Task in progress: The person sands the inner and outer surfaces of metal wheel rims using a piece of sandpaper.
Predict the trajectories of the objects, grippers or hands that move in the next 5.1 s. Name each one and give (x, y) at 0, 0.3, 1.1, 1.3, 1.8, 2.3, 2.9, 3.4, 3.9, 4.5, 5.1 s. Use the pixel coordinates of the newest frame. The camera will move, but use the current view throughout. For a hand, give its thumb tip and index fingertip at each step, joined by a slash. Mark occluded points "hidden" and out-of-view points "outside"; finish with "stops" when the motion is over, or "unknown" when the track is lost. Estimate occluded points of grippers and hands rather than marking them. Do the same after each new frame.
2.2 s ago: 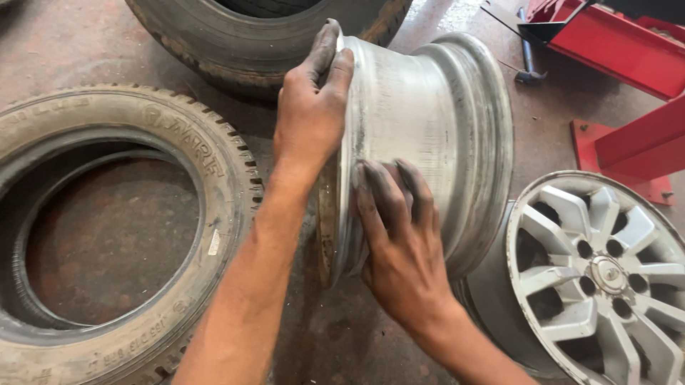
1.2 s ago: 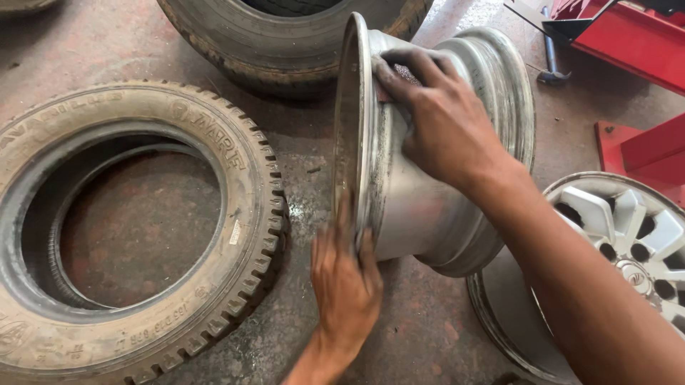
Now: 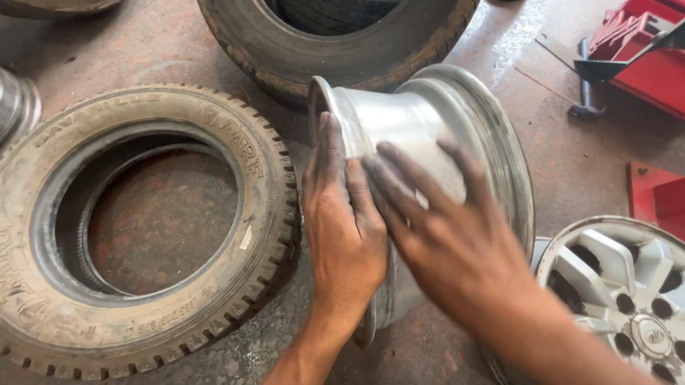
bare silver metal wheel rim: (420, 192) (418, 202) (434, 201) (443, 203) stops
reddish sandpaper piece with green back: hidden hidden (440, 176) (446, 204) (435, 230) (434, 229) (419, 245) (411, 243) (423, 247) (423, 204) (428, 204)
left hand: (352, 160)/(327, 120) (360, 174)/(335, 132) (388, 225)/(372, 169) (445, 247)/(439, 176) (455, 279)/(437, 193) (440, 258)/(420, 194) (398, 227)/(422, 221) (421, 244)/(406, 207) (419, 242)/(418, 227) (429, 215)/(380, 177) (425, 240)/(399, 185)
right hand: (408, 211)/(371, 170) (394, 156)/(353, 120) (449, 207)/(437, 172) (456, 227)/(431, 192) (463, 247)/(430, 209) (466, 235)/(425, 215) (458, 249)/(451, 227) (444, 255)/(428, 219) (450, 251)/(426, 231) (419, 265)/(428, 221) (430, 211)/(425, 202)

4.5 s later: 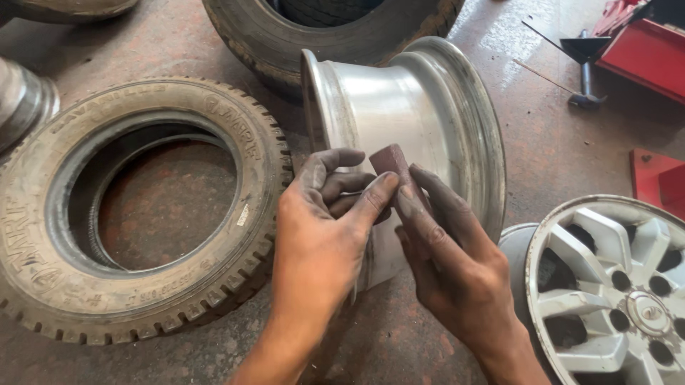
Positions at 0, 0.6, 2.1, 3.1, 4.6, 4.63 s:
bare silver metal wheel rim: (402, 166) (402, 166) (384, 119) (381, 134) (375, 180) (379, 178)
reddish sandpaper piece with green back: (396, 173) (410, 180) (369, 80) (358, 65) (349, 138) (340, 105)
left hand: (398, 180)/(361, 153) (403, 211)/(381, 162) (344, 169)/(324, 126) (345, 164)/(329, 125) (321, 201)/(353, 215) (324, 199)/(357, 219)
right hand: (395, 234)/(396, 185) (412, 187)/(408, 179) (347, 85)/(365, 96) (340, 68)/(357, 74) (323, 136)/(348, 149) (315, 103)/(341, 111)

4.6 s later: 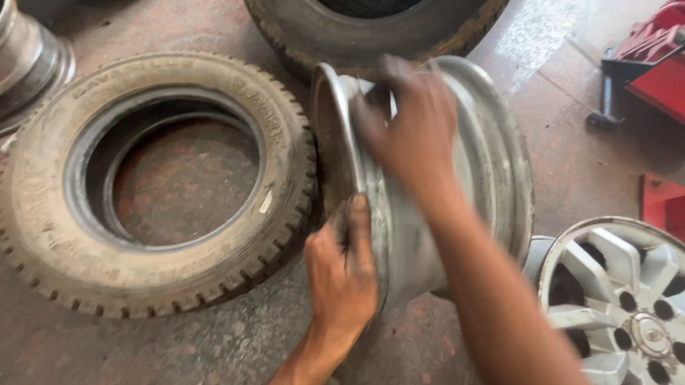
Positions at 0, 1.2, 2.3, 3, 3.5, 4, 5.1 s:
bare silver metal wheel rim: (422, 184) (410, 151) (411, 154) (418, 144) (414, 141) (422, 159) (411, 144)
reddish sandpaper piece with green back: (377, 103) (383, 81) (386, 187) (377, 112) (401, 263) (398, 230) (391, 176)
left hand: (359, 197)/(382, 217) (355, 158)/(345, 111) (349, 104)/(337, 69) (342, 90)/(333, 54) (354, 265)/(347, 249) (351, 241)/(339, 239) (326, 257)/(328, 227)
right hand: (352, 98)/(376, 109) (361, 73)/(375, 82) (371, 162)/(383, 178) (366, 128)/(384, 141) (396, 235)/(399, 242) (401, 198)/(409, 199) (363, 149)/(376, 170)

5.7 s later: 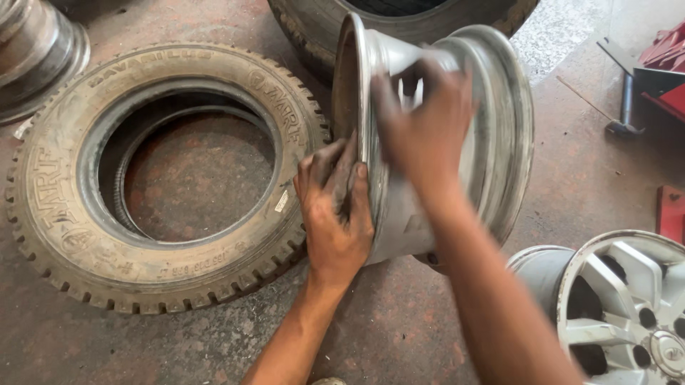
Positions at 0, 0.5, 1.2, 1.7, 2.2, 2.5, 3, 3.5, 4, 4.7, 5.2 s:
bare silver metal wheel rim: (430, 143) (430, 138) (420, 168) (426, 142) (426, 158) (422, 142) (426, 135) (419, 146) (420, 149) (432, 139) (436, 136)
reddish sandpaper piece with green back: (400, 91) (395, 142) (388, 210) (393, 212) (392, 181) (378, 221) (374, 232) (393, 150) (387, 188) (404, 121) (391, 240)
left hand: (363, 172)/(361, 143) (355, 261)/(350, 247) (342, 229)/(359, 231) (345, 233)/(357, 228) (350, 170)/(352, 214) (350, 137)/(354, 185) (342, 158)/(347, 195) (352, 230)/(354, 234) (352, 169)/(362, 194) (364, 159)/(370, 198) (369, 149)/(365, 156)
right hand: (378, 97)/(399, 109) (378, 11)/(394, 18) (367, 170)/(382, 186) (366, 175)/(377, 188) (371, 157)/(402, 146) (362, 186)/(389, 181) (351, 200)/(364, 203) (370, 132)/(387, 154) (371, 153)/(386, 170) (383, 119)/(394, 132) (372, 204)/(387, 209)

